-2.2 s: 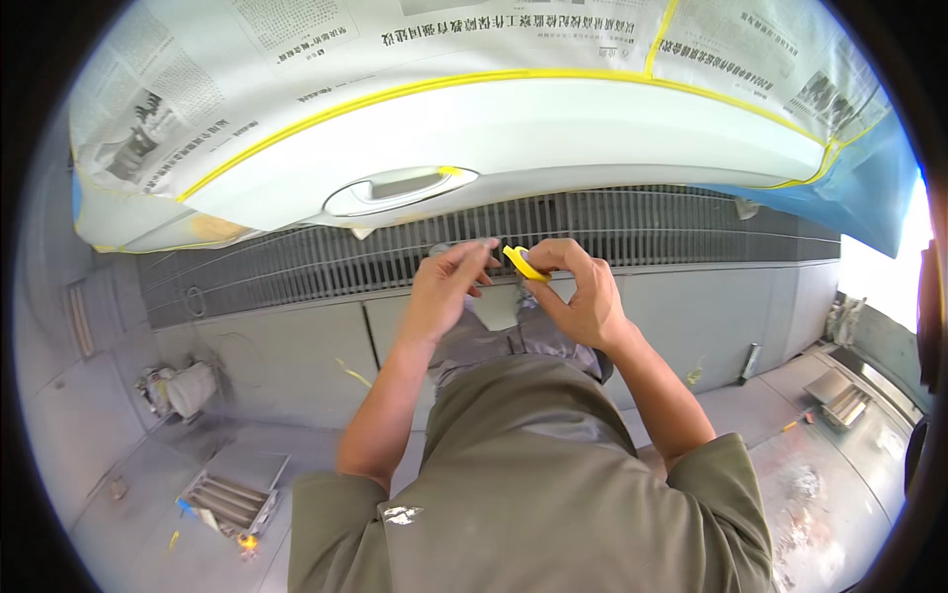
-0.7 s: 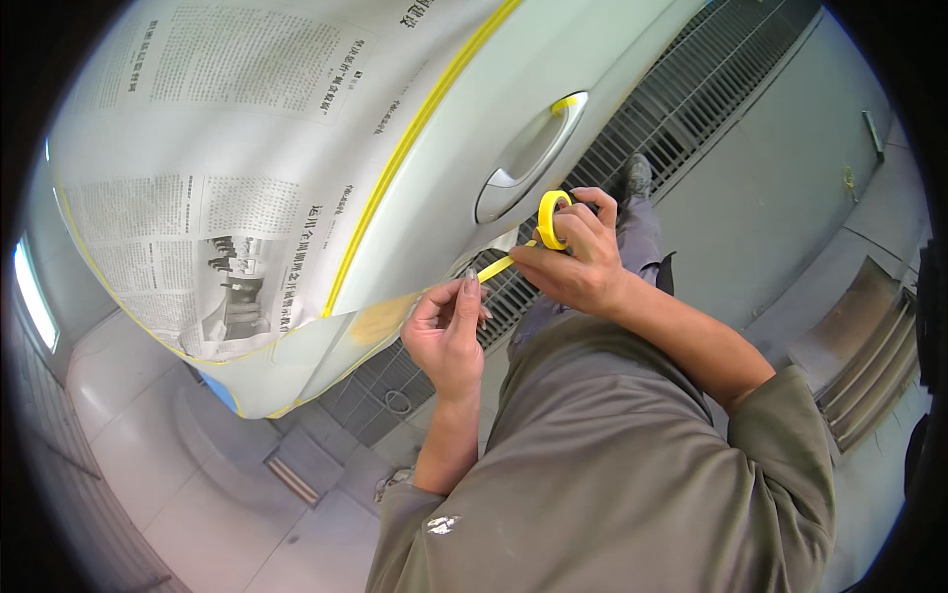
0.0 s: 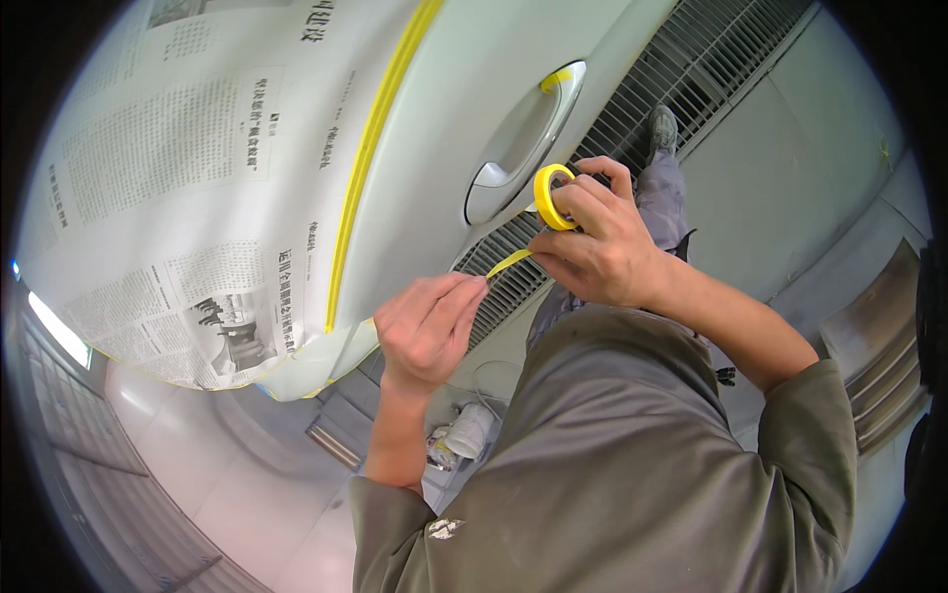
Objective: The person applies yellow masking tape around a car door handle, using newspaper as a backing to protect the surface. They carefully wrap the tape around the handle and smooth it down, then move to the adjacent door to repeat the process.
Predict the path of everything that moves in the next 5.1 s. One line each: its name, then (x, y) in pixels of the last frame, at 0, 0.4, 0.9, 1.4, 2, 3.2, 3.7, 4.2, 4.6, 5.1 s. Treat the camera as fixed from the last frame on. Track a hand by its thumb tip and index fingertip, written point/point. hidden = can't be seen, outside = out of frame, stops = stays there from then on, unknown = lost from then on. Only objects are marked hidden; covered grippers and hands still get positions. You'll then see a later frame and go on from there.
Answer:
yellow masking tape roll: (555, 197) (553, 203) (566, 199) (588, 212) (542, 182) (536, 197) (535, 226) (544, 252) (570, 297) (606, 301)
short yellow tape strip: (508, 262) (507, 272) (493, 258) (473, 159) (469, 171) (460, 200) (464, 197) (471, 182) (477, 156) hidden
left hand: (475, 288)/(474, 279) (494, 289)/(491, 272) (462, 274)/(460, 266) (458, 185)/(462, 178) (465, 192)/(472, 181) (460, 218)/(465, 206) (465, 234)/(467, 211) (489, 251)/(471, 201) (498, 309)/(483, 285) (601, 368)/(594, 362)
right hand: (541, 257)/(544, 247) (543, 261)/(549, 252) (551, 259)/(553, 243) (568, 189)/(562, 171) (511, 175)/(506, 160) (503, 195)/(511, 194) (502, 219)/(506, 213) (510, 213)/(492, 183) (537, 256)/(529, 265) (594, 300)/(580, 295)

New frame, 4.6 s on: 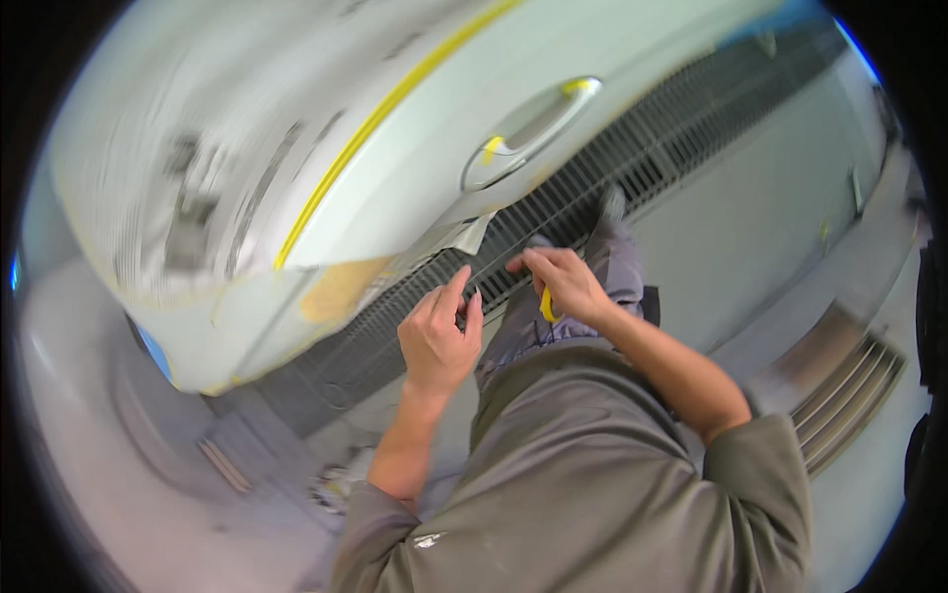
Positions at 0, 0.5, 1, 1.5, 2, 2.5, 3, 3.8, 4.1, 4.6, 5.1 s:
yellow masking tape roll: (548, 304) (571, 321) (493, 441) (429, 510) (394, 543) outside outside outside outside outside outside
folded newspaper piece: hidden hidden hidden (446, 585) (444, 590) outside (440, 591) outside outside outside outside
left hand: (480, 299)/(472, 268) (544, 401)/(534, 396) (518, 456)/(512, 452) (445, 566)/(445, 570) (448, 584)/(449, 586) (425, 588)/(435, 591) outside outside/(466, 590) outside/(454, 589) outside outside
right hand: (525, 256)/(510, 268) (561, 318)/(544, 314) (487, 444)/(489, 443) (424, 497)/(429, 495) (404, 545)/(404, 547) (419, 590)/outside (437, 590)/(445, 587) outside outside outside (410, 584)/(419, 580)

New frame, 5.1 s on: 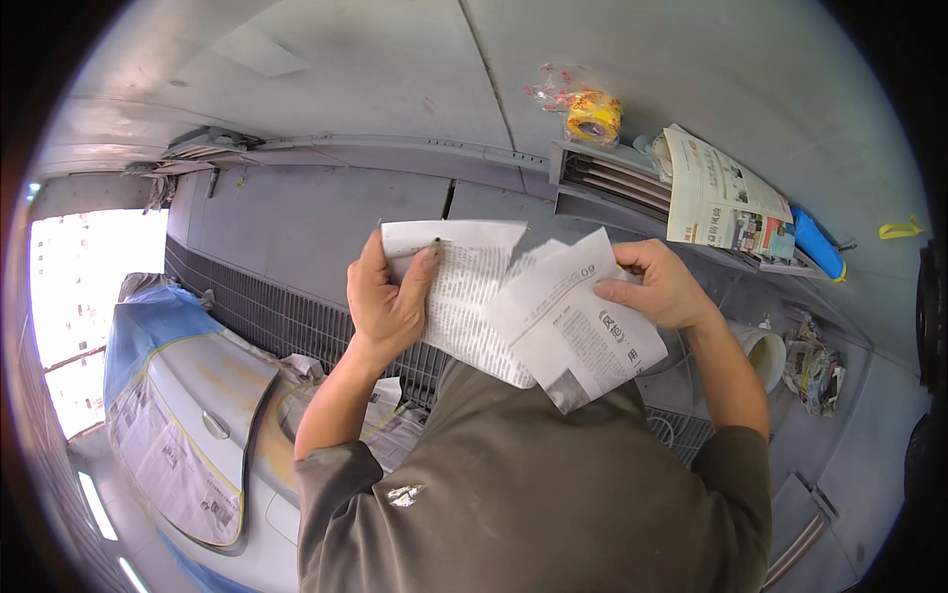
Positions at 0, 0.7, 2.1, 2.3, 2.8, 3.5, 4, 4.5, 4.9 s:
yellow masking tape roll: (632, 204) (756, 181) (352, 333) (205, 399) (203, 304) (257, 229) (227, 266) (202, 302) (185, 328)
folded newspaper piece: (462, 289) (455, 242) (343, 297) (304, 330) (284, 361) (220, 321) (192, 302) (187, 303) (195, 337)
torn newspaper piece: (581, 319) (734, 158) (591, 181) (591, 181) hidden hidden hidden hidden hidden
left hand: (429, 248)/(423, 235) (416, 232)/(408, 229) (333, 284)/(333, 277) (295, 321)/(295, 317) (276, 363)/(281, 363) (216, 325)/(220, 330) (192, 310)/(196, 316) (192, 314)/(192, 320) (207, 348)/(208, 355)
right hand: (593, 299)/(580, 278) (727, 211)/(736, 189) (364, 313)/(338, 290) (216, 426)/(191, 432) (205, 295)/(198, 295) (249, 235)/(255, 239) (205, 261)/(213, 263) (186, 293)/(188, 293) (191, 332)/(195, 340)

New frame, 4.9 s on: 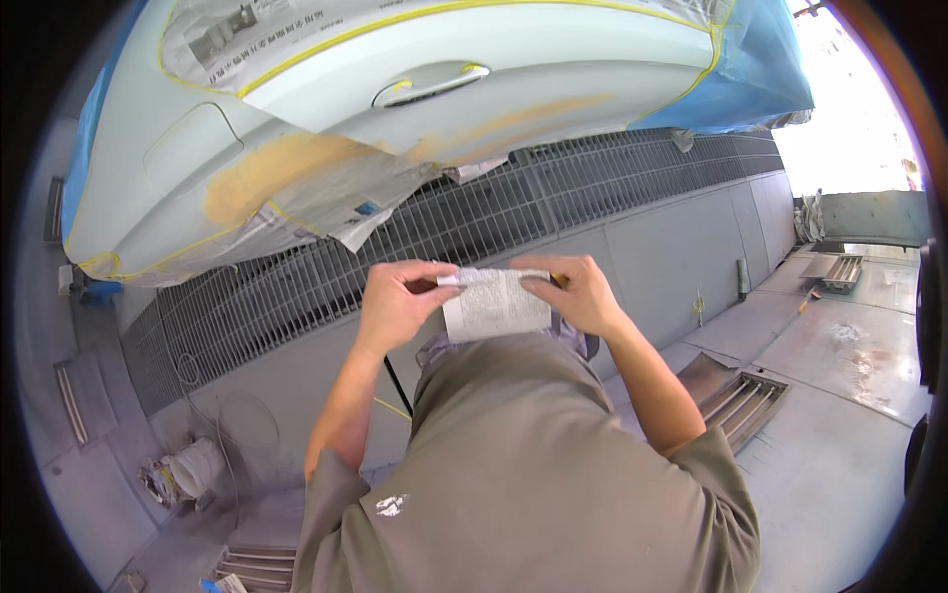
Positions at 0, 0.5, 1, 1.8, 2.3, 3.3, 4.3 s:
yellow masking tape roll: (555, 277) (529, 188) (515, 117) (503, 107) (501, 98) (497, 81) (487, 83)
folded newspaper piece: (493, 302) (472, 218) (462, 146) (441, 120) (454, 105) (453, 103) (462, 116)
left hand: (456, 290)/(456, 270) (432, 218)/(428, 204) (436, 158)/(424, 138) (404, 129)/(399, 117) (457, 135)/(448, 93) (446, 82)/(448, 88) (448, 105)/(444, 106)
right hand: (528, 286)/(517, 265) (497, 195)/(490, 187) (490, 127)/(481, 120) (475, 110)/(478, 107) (478, 99)/(488, 112) (468, 89)/(466, 94) (471, 99)/(469, 101)

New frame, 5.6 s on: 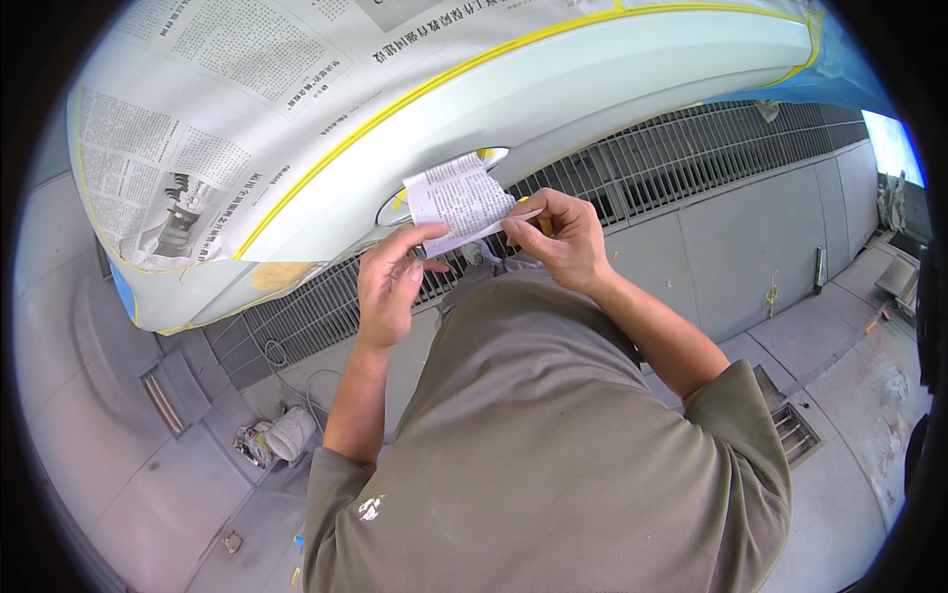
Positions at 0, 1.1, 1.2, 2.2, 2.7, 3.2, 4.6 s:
yellow masking tape roll: (535, 219) (568, 212) (569, 215) (511, 135) (490, 154) (489, 155) (498, 216)
folded newspaper piece: (462, 202) (452, 198) (453, 198) (459, 184) (464, 179) (476, 181) (461, 188)
left hand: (445, 257)/(437, 223) (413, 231)/(420, 208) (417, 230)/(429, 205) (428, 222)/(448, 182) (440, 221)/(452, 181) (469, 197)/(465, 184) (436, 204)/(454, 158)
right hand: (502, 223)/(507, 222) (548, 183)/(546, 178) (544, 186)/(542, 181) (503, 173)/(473, 169) (503, 171)/(492, 165) (500, 179)/(478, 164) (483, 185)/(473, 186)

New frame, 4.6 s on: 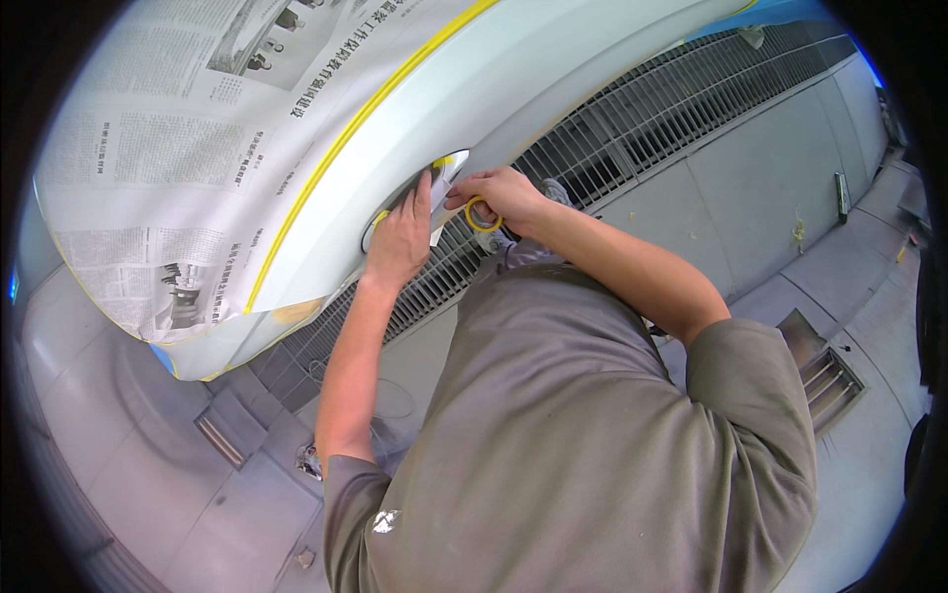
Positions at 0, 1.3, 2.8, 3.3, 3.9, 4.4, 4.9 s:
yellow masking tape roll: (483, 215) (478, 191) (482, 528) (470, 551) (431, 387) (459, 227) (460, 221)
left hand: (419, 217)/(422, 170) (427, 216)/(439, 185) (424, 212)/(432, 166) stops
right hand: (460, 188)/(451, 190) (476, 245)/(480, 239) (439, 515)/(430, 509) (448, 536)/(425, 564) (442, 375)/(442, 360) (442, 191)/(450, 207) (453, 202)/(454, 207)

